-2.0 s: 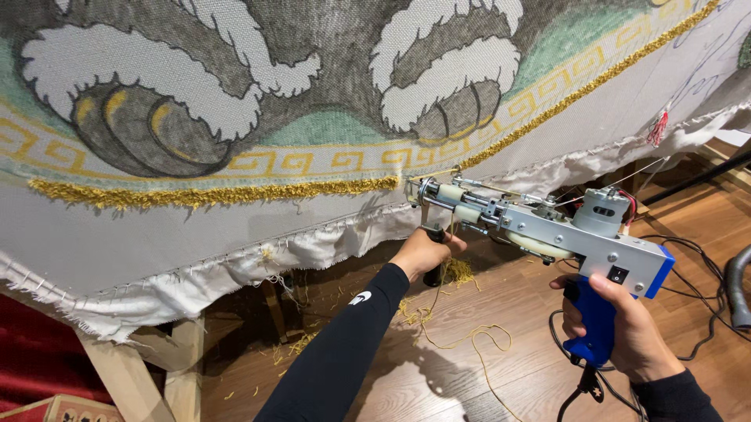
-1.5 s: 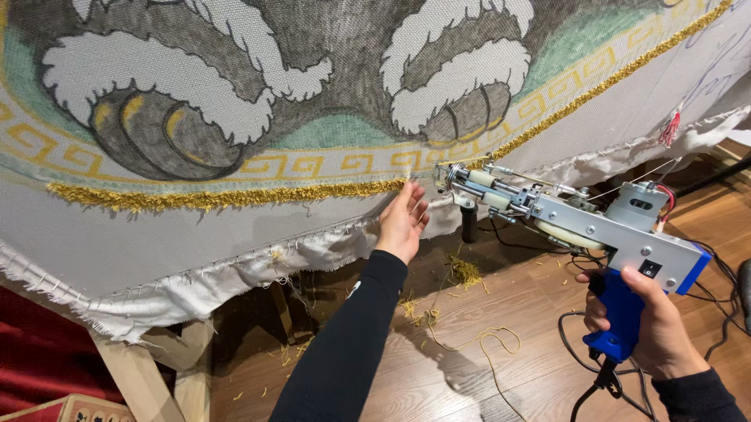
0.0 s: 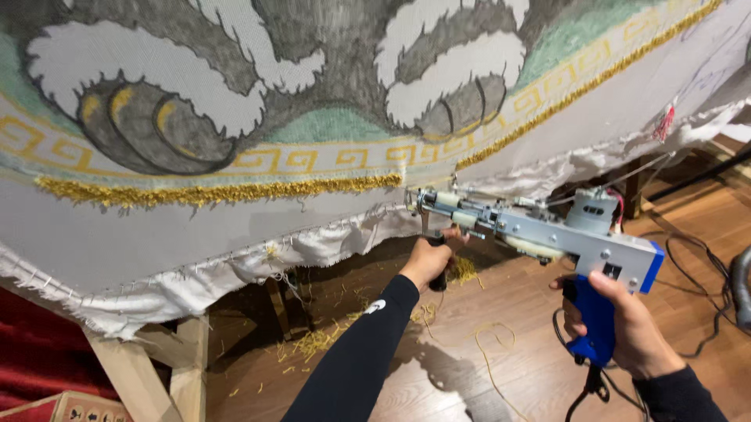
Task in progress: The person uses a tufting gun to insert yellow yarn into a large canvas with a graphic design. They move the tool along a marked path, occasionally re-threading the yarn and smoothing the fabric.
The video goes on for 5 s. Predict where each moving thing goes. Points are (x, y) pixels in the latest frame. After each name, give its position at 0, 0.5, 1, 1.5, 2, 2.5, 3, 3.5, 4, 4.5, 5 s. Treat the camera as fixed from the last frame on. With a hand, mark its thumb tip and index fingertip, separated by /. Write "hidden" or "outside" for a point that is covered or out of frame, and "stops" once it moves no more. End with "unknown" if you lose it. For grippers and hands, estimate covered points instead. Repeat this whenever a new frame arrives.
blue and silver tufting gun: (570, 241) (563, 245) (558, 242) (547, 238) (520, 243) (516, 242) (516, 243) (518, 244) (519, 243) (561, 238) (574, 237)
left hand: (461, 240)/(465, 232) (457, 249)/(457, 252) (459, 244)/(448, 254) (451, 237)/(440, 246) (425, 236)/(423, 236) (424, 229)/(422, 233) (423, 225)/(422, 228) (423, 223)/(421, 232) (425, 222)/(423, 227) (458, 234)/(444, 232) (465, 231)/(452, 237)
right hand: (594, 279)/(554, 289) (577, 277)/(543, 289) (571, 273)/(537, 287) (557, 268)/(527, 283) (525, 276)/(509, 281) (518, 276)/(506, 286) (519, 277)/(507, 285) (519, 277)/(507, 285) (520, 277)/(506, 283) (573, 274)/(545, 277) (592, 275)/(552, 281)

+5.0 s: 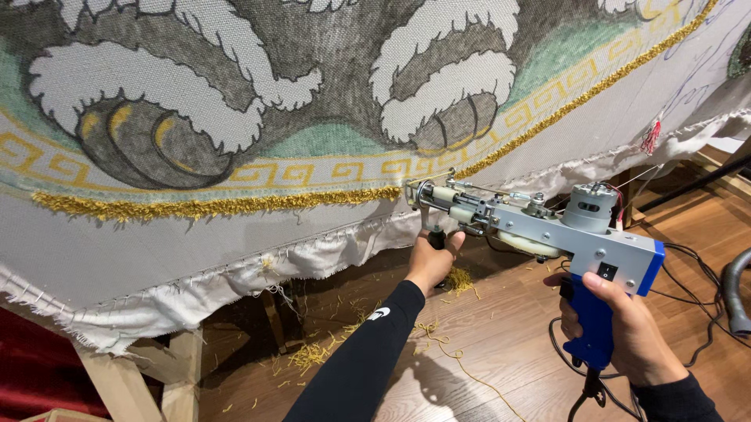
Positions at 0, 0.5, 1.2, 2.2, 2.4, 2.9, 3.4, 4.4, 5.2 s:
blue and silver tufting gun: (569, 240) (594, 238) (561, 245) (532, 238) (517, 245) (514, 245) (515, 243) (590, 242) (566, 244)
left hand: (462, 236)/(449, 242) (469, 230)/(470, 232) (453, 253)/(458, 257) (439, 241)/(432, 251) (430, 237)/(428, 247) (421, 239)/(423, 242) (422, 231)/(423, 235) (471, 236)/(476, 237) (458, 252)/(460, 260)
right hand: (588, 277)/(549, 283) (618, 277)/(566, 281) (580, 277)/(545, 291) (545, 270)/(516, 284) (523, 279)/(507, 286) (517, 279)/(506, 292) (520, 276)/(503, 290) (610, 280)/(569, 286) (588, 277)/(550, 291)

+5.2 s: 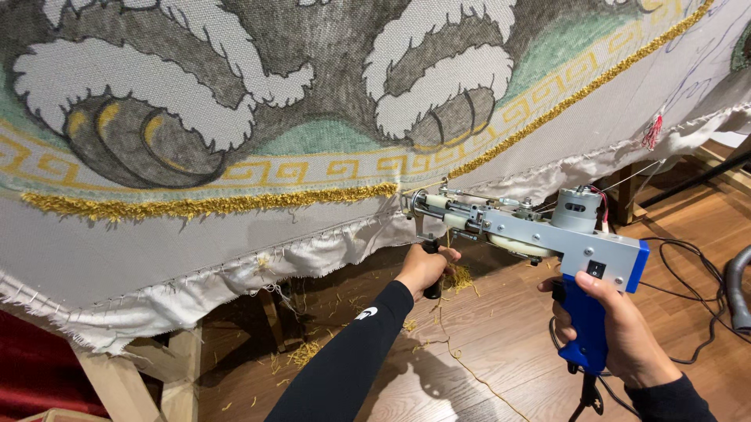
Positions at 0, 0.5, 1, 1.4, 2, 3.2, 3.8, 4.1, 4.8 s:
blue and silver tufting gun: (561, 241) (548, 238) (545, 238) (539, 237) (509, 242) (539, 237) (593, 240) (589, 237) (562, 237)
left hand: (453, 250)/(455, 258) (451, 246)/(444, 255) (451, 243)/(447, 250) (443, 243)/(446, 245) (421, 234)/(424, 235) (446, 231)/(432, 219) (475, 241)/(478, 242) (458, 248)/(477, 237) (461, 251)/(459, 255)
right hand: (581, 275)/(544, 289) (565, 268)/(530, 286) (562, 269)/(529, 287) (552, 269)/(523, 285) (516, 277)/(500, 289) (554, 275)/(527, 281) (615, 280)/(570, 287) (616, 277)/(569, 286) (585, 270)/(547, 284)

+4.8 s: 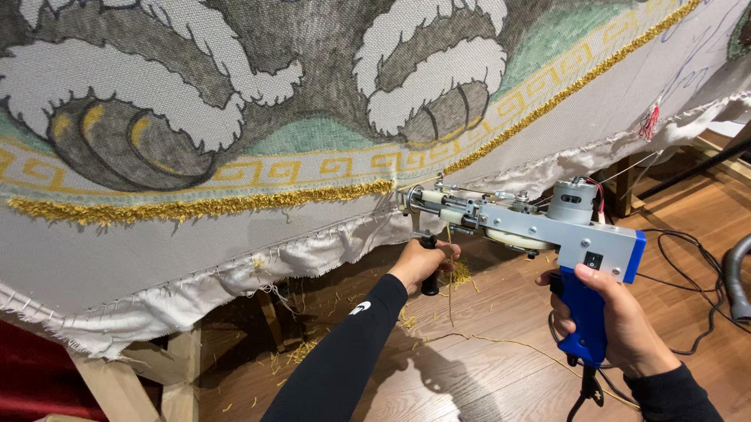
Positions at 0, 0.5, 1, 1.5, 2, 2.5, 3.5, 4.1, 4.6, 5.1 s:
blue and silver tufting gun: (556, 233) (549, 231) (518, 234) (512, 233) (519, 232) (572, 239) (597, 233) (646, 219) (693, 214) (570, 209)
yellow yarn strand: (469, 335) (469, 335) (469, 335) (469, 335) (469, 335) (469, 335) (469, 335) (469, 335) (572, 290) (702, 310)
left hand: (456, 249)/(454, 253) (452, 243)/(449, 248) (431, 232)/(429, 238) (421, 228)/(422, 234) (425, 223)/(425, 222) (472, 231)/(468, 235) (496, 242)/(489, 253) (501, 229)/(506, 230) (491, 211)/(494, 202) (420, 204)/(426, 200)
right hand: (579, 268)/(541, 282) (570, 265)/(532, 283) (531, 269)/(507, 281) (521, 268)/(502, 283) (528, 268)/(501, 278) (596, 281)/(559, 287) (628, 272)/(591, 284) outside/(642, 268) (589, 341)/(599, 352) outside

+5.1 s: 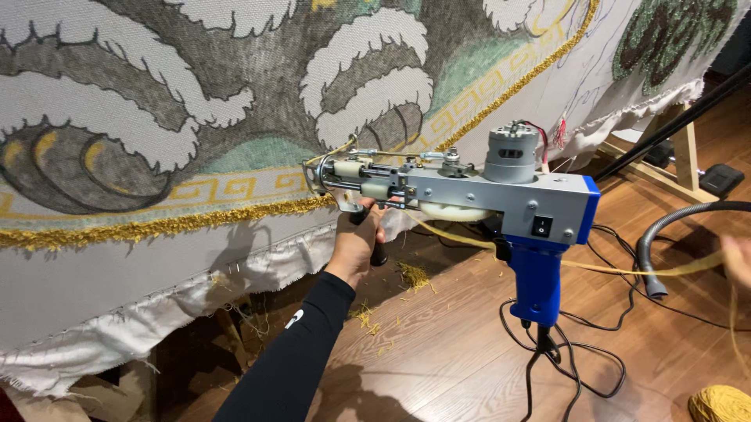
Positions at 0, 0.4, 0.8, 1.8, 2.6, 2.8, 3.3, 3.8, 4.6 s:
blue and silver tufting gun: (502, 199) (491, 210) (455, 223) (464, 182) (490, 206) (496, 210) (508, 222) (501, 232) (496, 230)
yellow yarn strand: (610, 271) (589, 59) (479, 134) (451, 335) stops
left hand: (381, 207)/(386, 203) (370, 210)/(376, 209) (335, 218)/(339, 223) (361, 217)/(363, 216) (396, 233)/(397, 240) (401, 236)/(405, 240) (416, 243)/(416, 246) (411, 249)/(408, 251) (410, 247)/(403, 250)
right hand: (706, 166)/(704, 180) (426, 127)/(429, 128) (475, 136)/(474, 138) (507, 229)/(482, 229) (504, 233)/(497, 247) (511, 238)/(504, 249) (517, 249)/(510, 258) (506, 256)/(502, 266) (500, 254)/(495, 267)

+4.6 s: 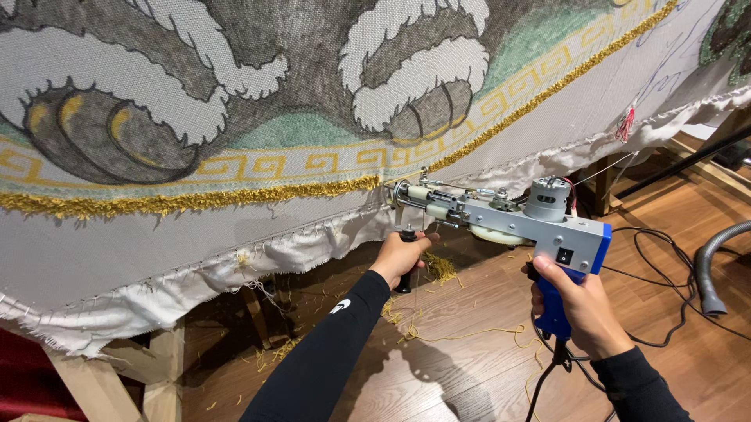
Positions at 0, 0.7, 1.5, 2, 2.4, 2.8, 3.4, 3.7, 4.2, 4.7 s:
blue and silver tufting gun: (535, 231) (491, 234) (479, 240) (480, 238) (483, 239) (498, 241) (554, 239) (550, 239) (534, 239) (529, 237)
left hand: (433, 239)/(426, 241) (404, 229)/(399, 237) (388, 225)/(370, 235) (389, 222)/(371, 231) (391, 221)/(373, 230) (410, 223)/(400, 230) (448, 228)/(454, 234) (441, 235)/(450, 235) (439, 245)/(432, 250) (439, 242)/(430, 248)
right hand: (539, 261)/(530, 273) (491, 266)/(495, 275) (472, 276)/(467, 287) (474, 274)/(467, 284) (477, 274)/(470, 284) (494, 279)/(493, 292) (563, 281)/(533, 279) (560, 281)/(528, 282) (542, 277)/(512, 283) (537, 274)/(508, 280)

